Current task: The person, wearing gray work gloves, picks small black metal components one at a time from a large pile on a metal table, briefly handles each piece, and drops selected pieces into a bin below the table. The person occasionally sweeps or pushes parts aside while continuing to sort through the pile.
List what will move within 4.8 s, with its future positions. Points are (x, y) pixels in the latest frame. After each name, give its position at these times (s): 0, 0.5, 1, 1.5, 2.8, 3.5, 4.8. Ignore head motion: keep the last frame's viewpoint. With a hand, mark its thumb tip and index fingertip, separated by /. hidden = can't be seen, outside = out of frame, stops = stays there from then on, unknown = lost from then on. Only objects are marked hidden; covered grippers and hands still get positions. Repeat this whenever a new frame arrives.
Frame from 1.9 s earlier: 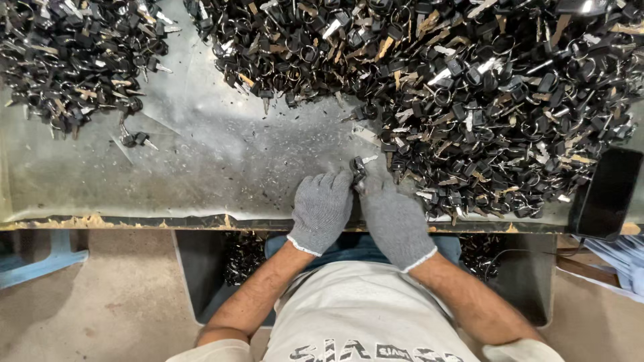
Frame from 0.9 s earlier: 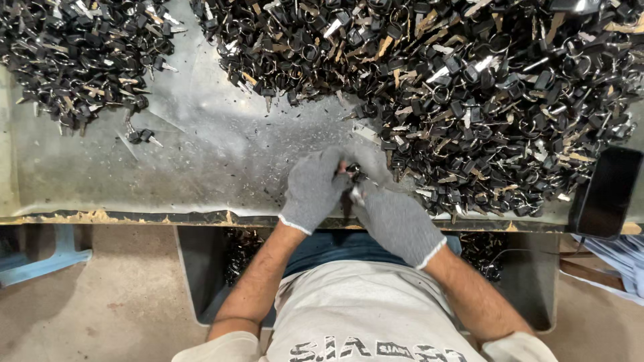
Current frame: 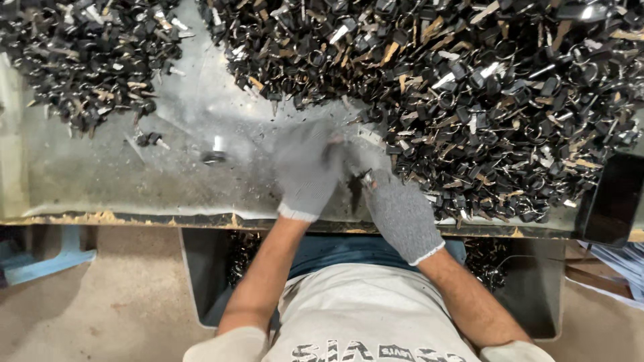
black-headed keys on a ring: (213, 156) (125, 149) stops
black-headed keys on a ring: hidden (352, 171) (360, 156) (355, 167) (359, 161) (355, 165) (361, 156)
small metal hand tool: (367, 180) (380, 176) (372, 174) (365, 172) (369, 166) (366, 170) (376, 195)
left hand: (335, 139)/(329, 124) (345, 182)/(346, 167) (345, 177)/(347, 162) (346, 188)/(342, 175) (343, 173)/(346, 158) (344, 184)/(345, 165) (344, 156)/(342, 124)
right hand: (368, 193)/(378, 183) (375, 190)/(386, 182) (367, 185)/(373, 172) (363, 189)/(375, 179) (367, 179)/(375, 170) (363, 182)/(372, 172) (374, 208)/(385, 165)

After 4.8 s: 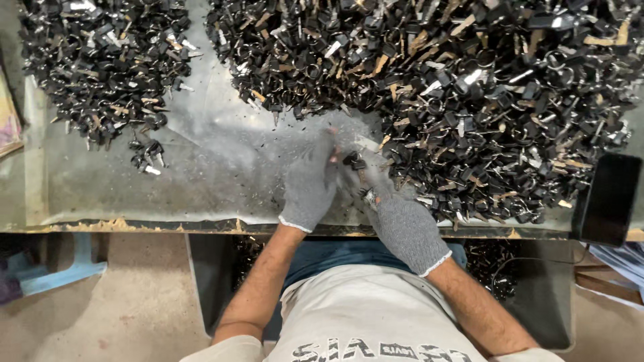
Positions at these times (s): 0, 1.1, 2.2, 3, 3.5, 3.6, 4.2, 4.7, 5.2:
black-headed keys on a ring: hidden (381, 166) (353, 156) (347, 162) (348, 158) (344, 159) (350, 166) (342, 174) (346, 165)
small metal hand tool: (368, 196) (358, 197) hidden (357, 170) (350, 171) (358, 165) (350, 182) (350, 200) (361, 173)
left hand: (337, 161)/(335, 132) (352, 172)/(354, 150) (338, 169)/(341, 156) (337, 174)/(341, 155) (334, 174)/(337, 153) (336, 174)/(333, 151) (334, 183)/(340, 171) (325, 167)/(323, 138) (337, 179)/(340, 158)
right hand: (367, 208)/(376, 169) (362, 211)/(369, 186) (360, 181)/(369, 168) (360, 178)/(368, 169) (346, 179)/(355, 170) (352, 176)/(358, 164) (360, 196)/(367, 186) (352, 211)/(356, 192) (362, 187)/(373, 175)

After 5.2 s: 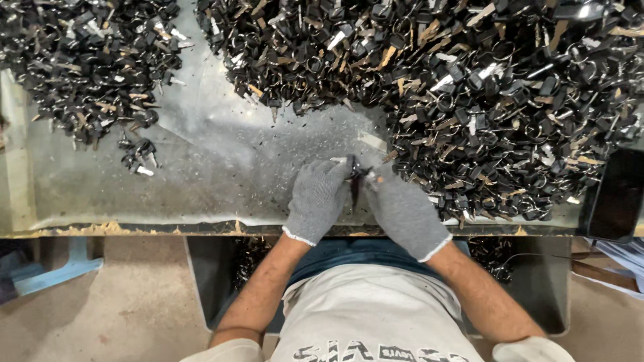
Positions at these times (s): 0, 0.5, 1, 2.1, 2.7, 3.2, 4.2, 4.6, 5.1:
black-headed keys on a ring: (354, 169) (356, 175) (326, 178) hidden hidden hidden hidden hidden hidden
black-headed keys on a ring: hidden hidden hidden (380, 175) (362, 165) (358, 173) (356, 168) stops
small metal hand tool: (370, 177) (367, 186) (365, 190) (374, 198) (374, 196) (375, 194) hidden hidden hidden
left hand: (345, 184)/(349, 162) (342, 187)/(340, 178) (332, 187)/(326, 183) (359, 177)/(352, 146) (348, 186)/(352, 168) (346, 187)/(343, 165) (349, 181)/(349, 165) (346, 179)/(350, 161) (348, 184)/(349, 167)
right hand: (371, 192)/(382, 179) (372, 198)/(375, 182) (368, 207)/(377, 204) (376, 209)/(383, 194) (377, 190)/(383, 176) (369, 207)/(380, 183) (369, 190)/(373, 174) (369, 187)/(376, 176) (371, 188)/(378, 180)

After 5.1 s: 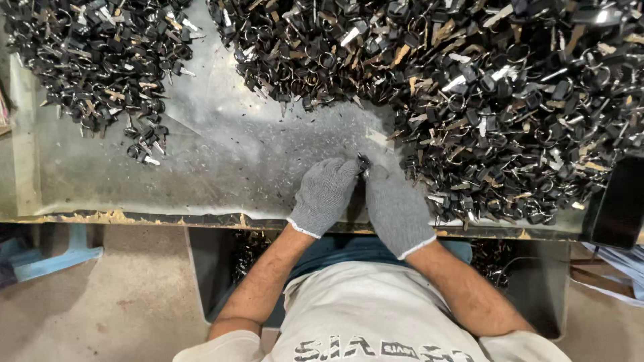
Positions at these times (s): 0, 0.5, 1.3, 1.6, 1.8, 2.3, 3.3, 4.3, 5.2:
black-headed keys on a ring: (363, 164) (369, 162) (365, 172) (334, 168) (265, 157) (234, 147) stops
small metal hand tool: hidden hidden (376, 180) (378, 184) hidden hidden (371, 173) (365, 183) (362, 178)
left hand: (353, 180)/(356, 163) (350, 184)/(356, 166) (355, 190)/(351, 186) (343, 186)/(339, 173) (387, 161)/(387, 143) (391, 160)/(398, 137) (353, 173)/(358, 157) (351, 182)/(355, 167) (345, 179)/(353, 162)
right hand: (376, 185)/(383, 177) (369, 195)/(375, 189) (374, 196)/(381, 192) (380, 195)/(393, 190) (384, 208)/(393, 178) (384, 212)/(393, 189) (371, 188)/(380, 175) (378, 198)/(383, 185) (372, 189)/(379, 175)

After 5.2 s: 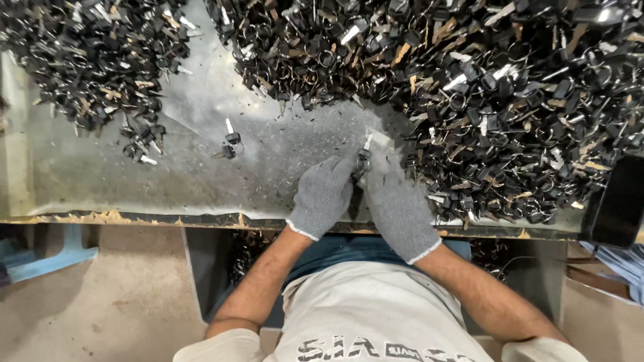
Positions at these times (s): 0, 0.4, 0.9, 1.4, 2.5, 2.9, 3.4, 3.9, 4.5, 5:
black-headed keys on a ring: (362, 161) (361, 157) (359, 172) (364, 166) (363, 165) (366, 156) (364, 151) (368, 157) (369, 173) (371, 163)
small metal hand tool: (363, 177) (362, 175) (368, 174) (373, 173) hidden hidden hidden (379, 172) (380, 182) (378, 177)
left hand: (345, 178)/(354, 160) (344, 180)/(350, 161) (349, 180)/(350, 164) (352, 182)/(354, 166) (356, 168)/(371, 151) (358, 166)/(359, 155) (358, 172)/(359, 163) (353, 181)/(361, 156) (351, 183)/(353, 170) (358, 185)/(357, 180)
right hand: (373, 187)/(380, 173) (359, 186)/(365, 172) (378, 195)/(383, 176) (377, 183)/(383, 160) (366, 203)/(373, 192) (380, 174)/(389, 164) (378, 175)/(381, 158) (381, 189)/(390, 179) (382, 196)/(392, 168) (380, 188)/(389, 180)

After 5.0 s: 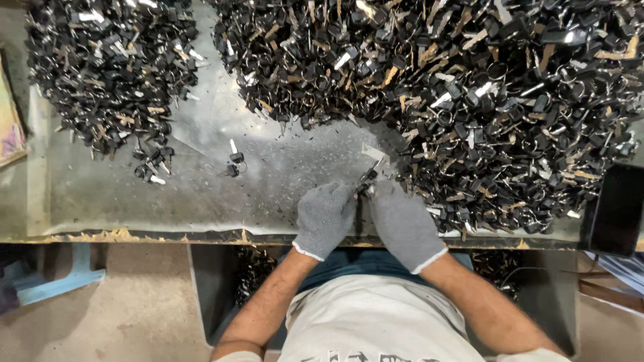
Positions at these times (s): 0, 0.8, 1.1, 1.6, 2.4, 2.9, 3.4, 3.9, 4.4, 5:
black-headed keys on a ring: (367, 178) (192, 173) stops
black-headed keys on a ring: hidden (399, 183) (362, 179) (372, 173) (374, 176) (374, 170) (372, 189) (366, 182) (366, 177) (365, 191)
small metal hand tool: (371, 190) (388, 219) (388, 195) (375, 182) hidden hidden (378, 196) hidden hidden (360, 216)
left hand: (352, 198)/(351, 194) (394, 191)/(391, 181) (358, 189)/(359, 169) (358, 188)/(361, 173) (359, 191)/(363, 180) (355, 193)/(363, 180) (349, 197)/(356, 180) (350, 198)/(359, 179) (352, 195)/(359, 179) (356, 179)/(363, 155)
right hand: (374, 201)/(382, 193) (393, 235)/(403, 219) (387, 206)/(397, 189) (382, 197)/(388, 190) (382, 191)/(385, 185) (375, 204)/(382, 194) (380, 211)/(386, 197) (378, 206)/(382, 195) (369, 200)/(380, 197) (365, 223)/(374, 208)

